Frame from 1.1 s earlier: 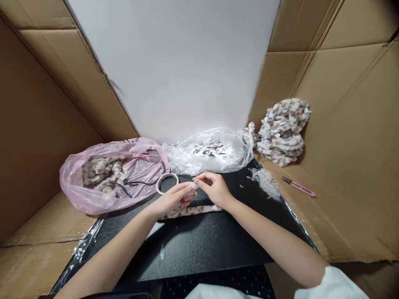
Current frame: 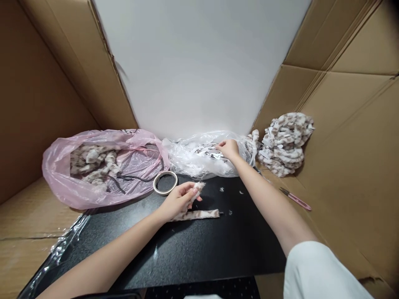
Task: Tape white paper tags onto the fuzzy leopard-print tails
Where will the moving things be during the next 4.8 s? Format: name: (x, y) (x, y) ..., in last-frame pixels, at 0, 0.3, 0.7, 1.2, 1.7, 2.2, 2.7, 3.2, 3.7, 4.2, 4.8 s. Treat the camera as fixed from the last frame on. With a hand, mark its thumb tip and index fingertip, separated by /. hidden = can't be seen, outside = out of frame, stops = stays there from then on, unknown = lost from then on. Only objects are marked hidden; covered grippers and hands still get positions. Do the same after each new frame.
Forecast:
fuzzy leopard-print tail: (184, 216) (182, 216) (184, 217) (185, 217) (184, 218) (174, 218) (173, 223) (170, 224) (168, 227) (166, 227) (165, 230)
white paper tag: (218, 147) (205, 183) (205, 189) (201, 189) (201, 198) (202, 194) (202, 196) (201, 194) (198, 202) hidden hidden
left hand: (200, 189)/(200, 191) (200, 188)/(196, 192) (200, 187)/(194, 194) (202, 191)/(197, 196) (203, 194)/(194, 196) (196, 194)/(192, 201) (201, 197)/(200, 205) (199, 196)/(195, 203) (199, 194)/(191, 213) (197, 200)/(196, 211) (200, 200)/(192, 211)
right hand: (216, 148)/(216, 149) (206, 172)/(208, 174) (204, 183)/(204, 183) (203, 189)/(203, 182) (199, 200)/(199, 192) (208, 186)/(206, 187) (204, 194)/(197, 188) (203, 195)/(195, 182) (200, 199)/(195, 200) (199, 200)/(189, 195) (198, 204)/(194, 199)

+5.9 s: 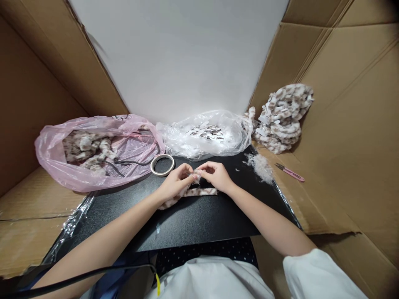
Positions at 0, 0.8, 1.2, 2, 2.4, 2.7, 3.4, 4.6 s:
fuzzy leopard-print tail: (167, 203) (166, 213) (166, 211) (165, 206) (164, 207) (164, 209) (166, 189) (166, 193)
left hand: (198, 177)/(192, 175) (191, 175)/(188, 172) (200, 177)/(193, 175) (197, 175)/(196, 180) (199, 177)/(197, 183) (199, 177)/(196, 184) (171, 144)/(169, 153) (153, 158)/(147, 161)
right hand: (197, 172)/(195, 172) (193, 179)/(190, 173) (201, 169)/(199, 170) (198, 179)/(196, 182) (198, 177)/(196, 176) (197, 172)/(197, 176) (164, 202)/(168, 191) (237, 196)/(232, 190)

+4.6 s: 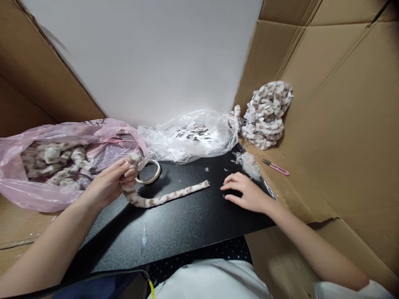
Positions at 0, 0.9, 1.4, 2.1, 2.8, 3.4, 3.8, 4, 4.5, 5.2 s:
fuzzy leopard-print tail: (152, 202) (164, 229) (164, 232) (163, 225) (163, 225) (164, 225) (162, 225) (161, 222) (162, 225) (168, 214)
white paper tag: hidden hidden hidden hidden (181, 188) (180, 192) (175, 197) (167, 195) (175, 201) (163, 208)
left hand: (133, 166)/(126, 170) (180, 180)/(183, 189) (180, 182)/(185, 188) (180, 185)/(178, 187) (179, 182)/(179, 183) (181, 189)/(178, 189) (167, 177)/(163, 179) (161, 174)/(156, 174) (160, 190)/(163, 187) (140, 166)/(130, 168)
right hand: (226, 196)/(222, 191) (185, 183)/(181, 181) (185, 182)/(181, 181) (183, 184)/(182, 185) (182, 183)/(182, 184) (180, 187)/(181, 186) (181, 180)/(182, 168) (172, 190)/(175, 179) (164, 185)/(161, 189) (164, 193)/(166, 188)

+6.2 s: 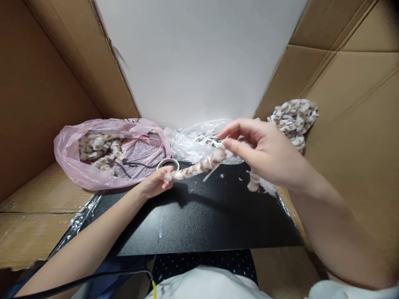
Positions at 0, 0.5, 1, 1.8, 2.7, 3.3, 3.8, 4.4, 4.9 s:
fuzzy leopard-print tail: (218, 156) (212, 141) (208, 154) (169, 189) (198, 188) (202, 187) (198, 183) (207, 153) (199, 145)
white paper tag: (210, 174) (202, 168) (201, 182) hidden (202, 183) (204, 181) (205, 181) hidden hidden
left hand: (172, 179)/(166, 177) (179, 189)/(179, 185) (168, 184)/(171, 180) (126, 157)/(121, 163) (151, 176)/(149, 176) (159, 178)/(158, 175) (162, 172)/(161, 168) (173, 180)/(176, 173) (189, 190)/(191, 187)
right hand: (223, 142)/(218, 143) (205, 135)/(195, 131) (215, 139)/(200, 140) (206, 209)/(216, 219) (246, 172)/(241, 169) (236, 172)/(235, 167) (203, 187)/(206, 183) (209, 147)/(207, 152) (195, 139)/(195, 140)

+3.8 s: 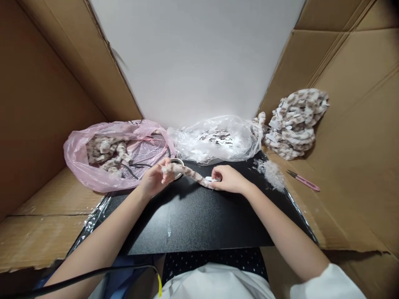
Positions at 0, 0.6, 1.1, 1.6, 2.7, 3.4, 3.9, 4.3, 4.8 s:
fuzzy leopard-print tail: (204, 181) (211, 150) (202, 142) (196, 142) (228, 159) (235, 185) stops
white paper tag: (211, 179) hidden hidden hidden hidden (190, 190) (193, 183) (191, 182) (191, 190)
left hand: (167, 171)/(166, 168) (178, 179)/(181, 172) (195, 188)/(196, 186) (198, 185)/(199, 185) (204, 183)/(207, 188) (189, 179)/(191, 179) (194, 173)/(196, 173) (194, 179)/(190, 178) (192, 183)/(194, 184)
right hand: (209, 184)/(211, 181) (213, 144)/(211, 150) (198, 137)/(198, 137) (197, 135)/(197, 136) (229, 154)/(228, 157) (193, 191)/(195, 188) (198, 184)/(194, 175) (195, 182)/(198, 174) (193, 186)/(192, 181)

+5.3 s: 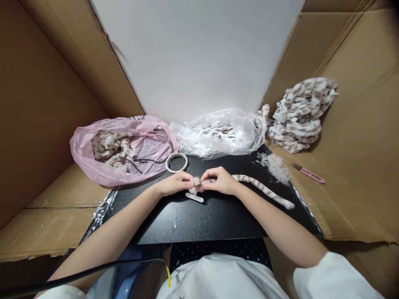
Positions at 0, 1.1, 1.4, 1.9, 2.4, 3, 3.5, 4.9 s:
fuzzy leopard-print tail: (242, 178) (243, 179) (243, 178) (243, 178) (227, 178) (230, 177) hidden (231, 164)
white paper tag: (195, 198) (200, 194) (195, 196) (197, 195) (191, 191) (199, 194) hidden hidden
white tape roll: (176, 163) (176, 163) (176, 163) (176, 163) (176, 163) (176, 163) (185, 154) (203, 181)
left hand: (196, 186)/(198, 191) (200, 187)/(198, 192) (201, 187)/(197, 190) (200, 181)/(196, 181) (201, 180)/(196, 179) (198, 185)/(201, 187) unknown
right hand: (200, 189)/(200, 184) (201, 190)/(201, 184) (199, 187)/(199, 186) (199, 183)/(199, 182) (206, 165)/(204, 164) (189, 146)/(184, 146) (192, 159)/(188, 160) (210, 185)/(213, 182)

